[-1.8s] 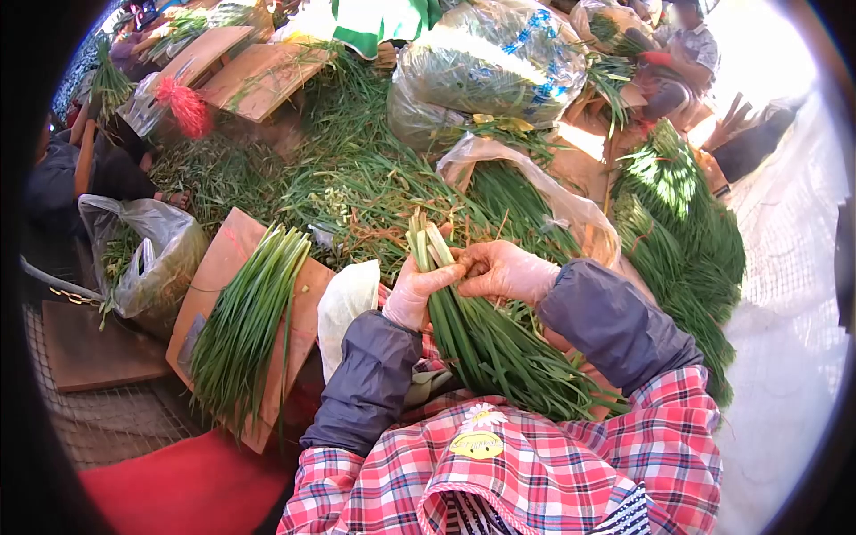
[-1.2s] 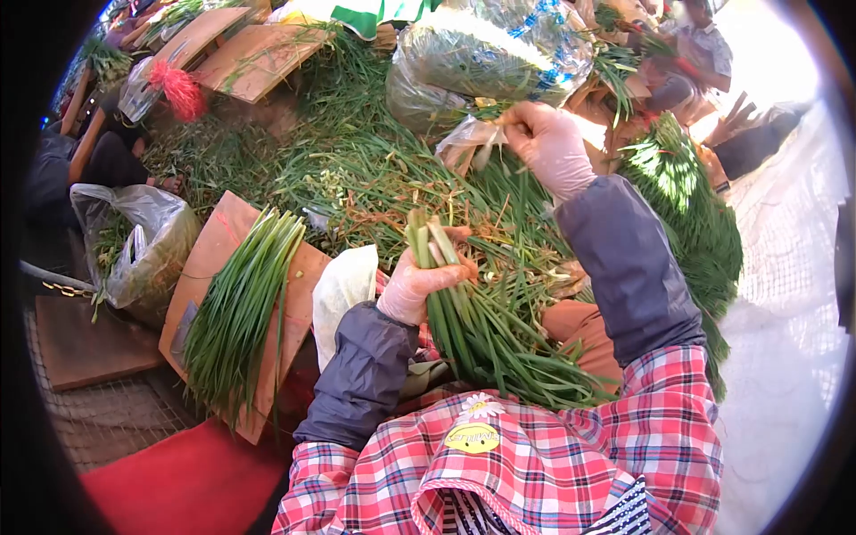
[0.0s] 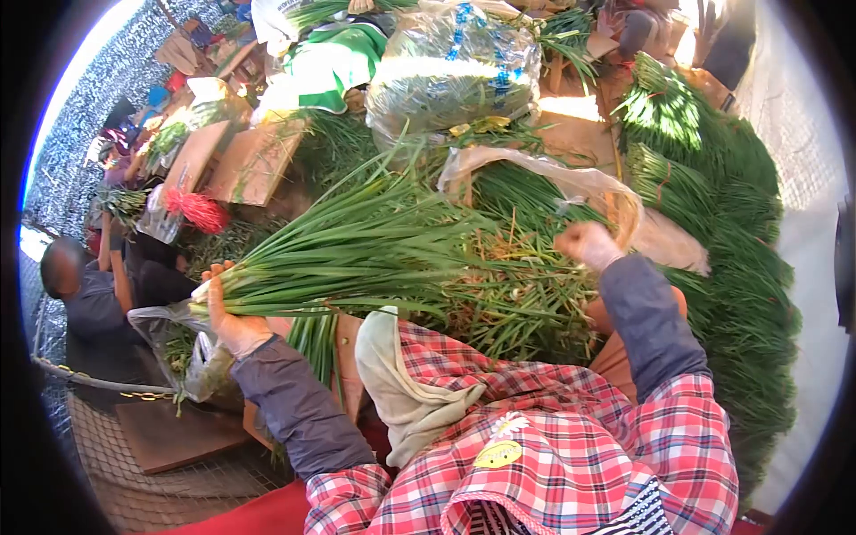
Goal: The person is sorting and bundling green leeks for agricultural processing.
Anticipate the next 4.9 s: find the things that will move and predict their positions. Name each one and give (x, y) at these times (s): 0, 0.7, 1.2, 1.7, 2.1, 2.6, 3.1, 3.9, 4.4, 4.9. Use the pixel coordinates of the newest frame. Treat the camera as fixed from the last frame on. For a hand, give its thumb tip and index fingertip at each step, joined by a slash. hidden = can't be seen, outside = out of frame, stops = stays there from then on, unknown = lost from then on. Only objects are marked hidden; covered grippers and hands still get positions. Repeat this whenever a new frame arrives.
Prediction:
bunch of green leeks with pale trimmed stems: (341, 261) (369, 269) (355, 252) (323, 231) (323, 243) (351, 266) (328, 243) (409, 234) (433, 237) (387, 276)
left hand: (215, 281)/(207, 269) (257, 259)/(246, 237) (252, 246)/(242, 241) (184, 274)/(182, 259) (173, 293)/(170, 273) (203, 275)/(195, 259) (181, 298)/(181, 280) (466, 384)/(488, 362) (463, 355)/(466, 333) (404, 404)/(406, 384)
right hand: (561, 251)/(561, 248) (461, 232)/(461, 221) (477, 300)/(486, 278) (535, 326)/(538, 317) (539, 152)/(528, 138) (453, 178)/(447, 180) (564, 276)/(567, 270) (433, 273)/(397, 278) (429, 307)/(417, 282) (484, 220)/(489, 183)

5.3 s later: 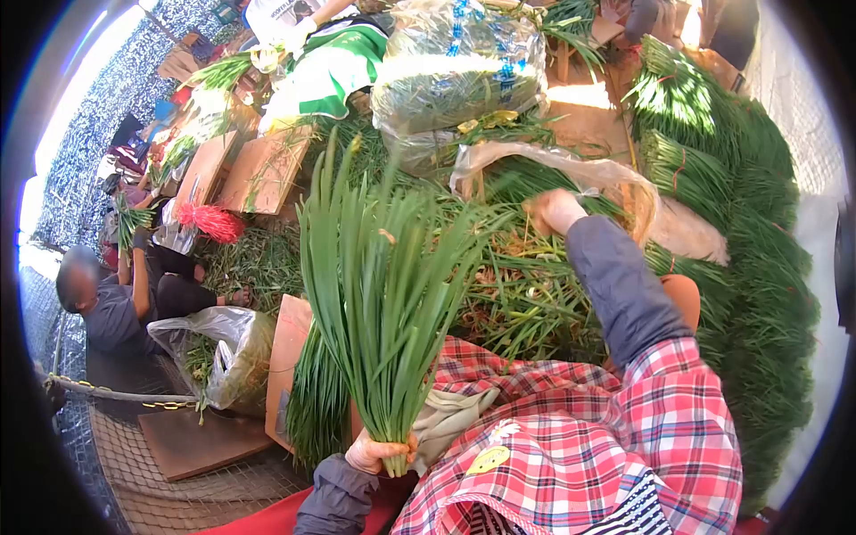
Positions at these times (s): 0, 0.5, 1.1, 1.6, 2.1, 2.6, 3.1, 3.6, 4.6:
bunch of green leeks with pale trimmed stems: (381, 314) (391, 321) (380, 326) (387, 321) (383, 315) (387, 313) (390, 326) (395, 335) (408, 339)
left hand: (403, 450)/(411, 435) (409, 454)/(417, 436) (409, 446)/(425, 426) (411, 446)/(424, 432) (411, 443)/(423, 427) (419, 440)/(431, 422) (412, 449)/(418, 427) (399, 458)/(404, 442) (395, 456)/(394, 440)
right hand: (528, 204)/(530, 207) (438, 251)/(433, 234) (428, 289)/(412, 266) (411, 280)/(406, 272) (403, 256)/(397, 266) (410, 324)/(406, 316) (467, 277)/(467, 269) (456, 259)/(450, 229) (552, 195)/(538, 178)

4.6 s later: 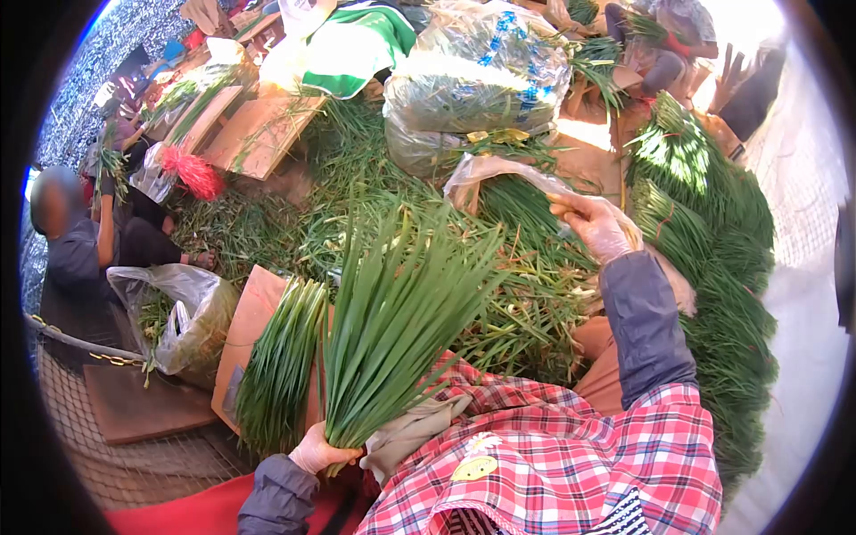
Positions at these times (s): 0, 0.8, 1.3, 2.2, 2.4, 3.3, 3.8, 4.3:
bunch of green leeks with pale trimmed stems: (388, 334) (422, 360) (426, 368) (383, 364) (376, 367) (367, 363) (368, 358) (367, 356)
left hand: (360, 455)/(359, 438) (350, 461)/(340, 441) (348, 459)/(340, 442) (366, 471)/(364, 464) stops
right hand: (561, 220)/(551, 201) (512, 264)/(494, 228) (550, 264)/(543, 245) (555, 332)/(554, 327) (516, 385)/(515, 382) (475, 194)/(469, 184) (509, 213)/(496, 205) (498, 222)/(488, 213)

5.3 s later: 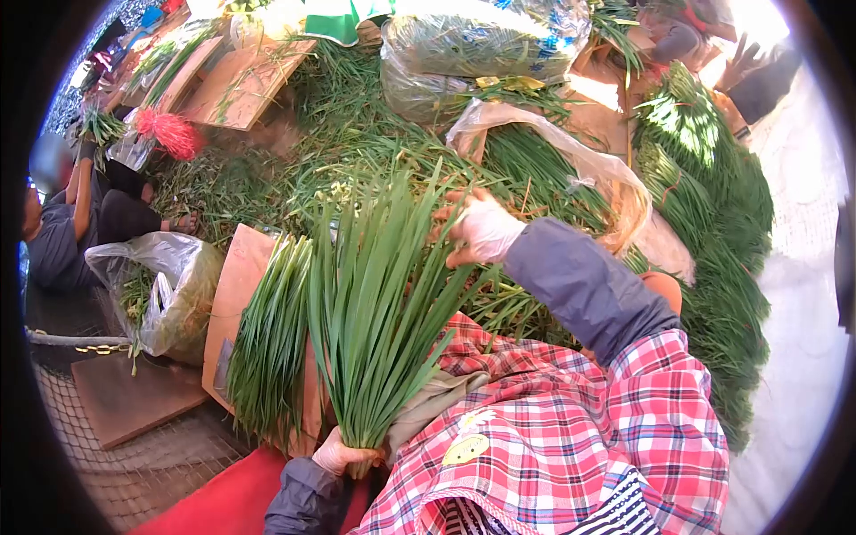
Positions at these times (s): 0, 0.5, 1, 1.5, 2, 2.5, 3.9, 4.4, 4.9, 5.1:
bunch of green leeks with pale trimmed stems: (377, 328) (378, 326) (379, 327) (362, 263) (189, 208) (224, 206) (254, 202) (235, 203) (232, 340) (277, 344)
left hand: (379, 452)/(380, 438) (371, 447)/(375, 436) (376, 453)/(377, 439) (370, 427)/(369, 392) (286, 301)/(255, 282) (247, 347)/(236, 331) (269, 336)/(268, 337) (203, 372)/(204, 367) (210, 481)/(207, 476) (246, 441)/(244, 431)
right hand: (454, 264)/(444, 238) (465, 292)/(447, 279) (475, 216)/(469, 229) (462, 380)/(450, 333) (215, 321)/(202, 277) (214, 250)/(214, 227) (247, 264)/(248, 259) (231, 265)/(234, 258) (258, 303)/(231, 297) (289, 307)/(242, 301)

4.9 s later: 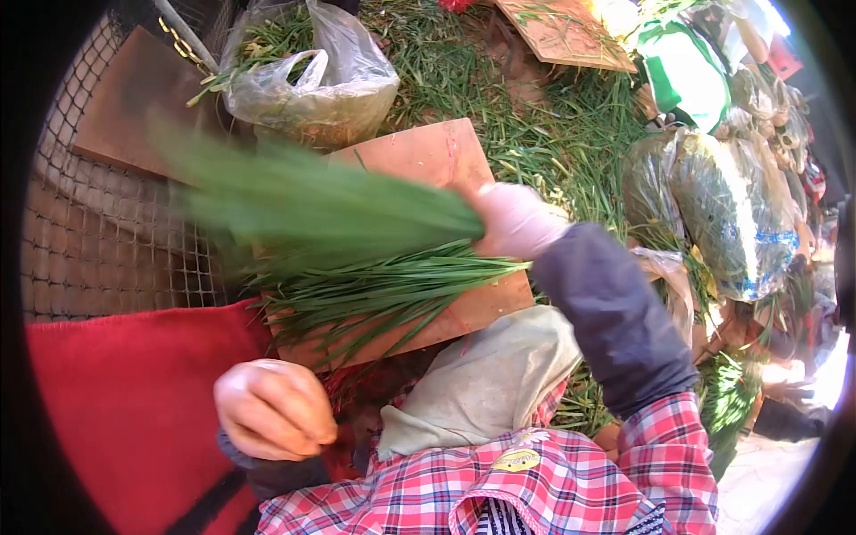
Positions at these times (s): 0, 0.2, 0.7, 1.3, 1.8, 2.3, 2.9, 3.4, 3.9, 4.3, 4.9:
bunch of green leeks with pale trimmed stems: (368, 211) (394, 254) (404, 243) stops
left hand: (305, 458)/(311, 452) (420, 430)/(433, 421) (627, 379)/(635, 367) (309, 267)/(307, 258) (336, 240)/(321, 238) (239, 249)/(240, 251) (599, 382)/(604, 374) (642, 397)/(661, 382) (631, 380)/(635, 369) stops
right hand: (485, 246)/(453, 198) (472, 258)/(437, 202) (639, 308)/(645, 280) (458, 231)/(473, 188) (436, 227)/(450, 191) (437, 230)/(450, 195) (646, 314)/(657, 296) (655, 394)/(656, 389) (639, 373)/(655, 364) (630, 379)/(644, 375) (631, 384)/(646, 370)

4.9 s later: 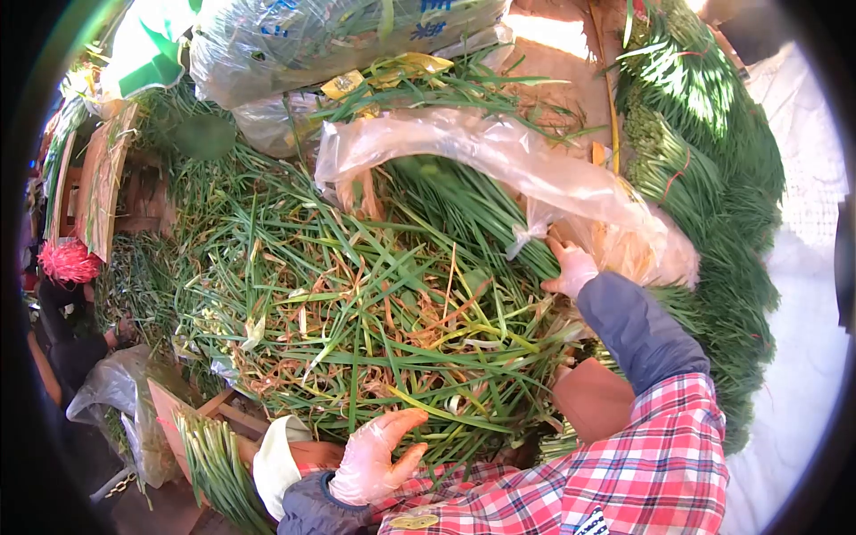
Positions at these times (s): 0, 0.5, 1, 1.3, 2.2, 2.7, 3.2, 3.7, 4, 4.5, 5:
bunch of untrimmed green leeks: (479, 211) (477, 208) (482, 204) (469, 204) (492, 218) (388, 503) outside hidden outside hidden outside
left hand: (426, 449)/(421, 417) (420, 452)/(416, 420) (422, 454)/(418, 425) (425, 448)/(419, 419) (422, 466)/(419, 434) outside/(374, 476) unknown
right hand: (545, 285)/(550, 235) (551, 263)/(553, 229) (553, 264)/(546, 238) (540, 243)/(542, 220) (558, 284)/(553, 260) outside/(519, 490) outside unknown

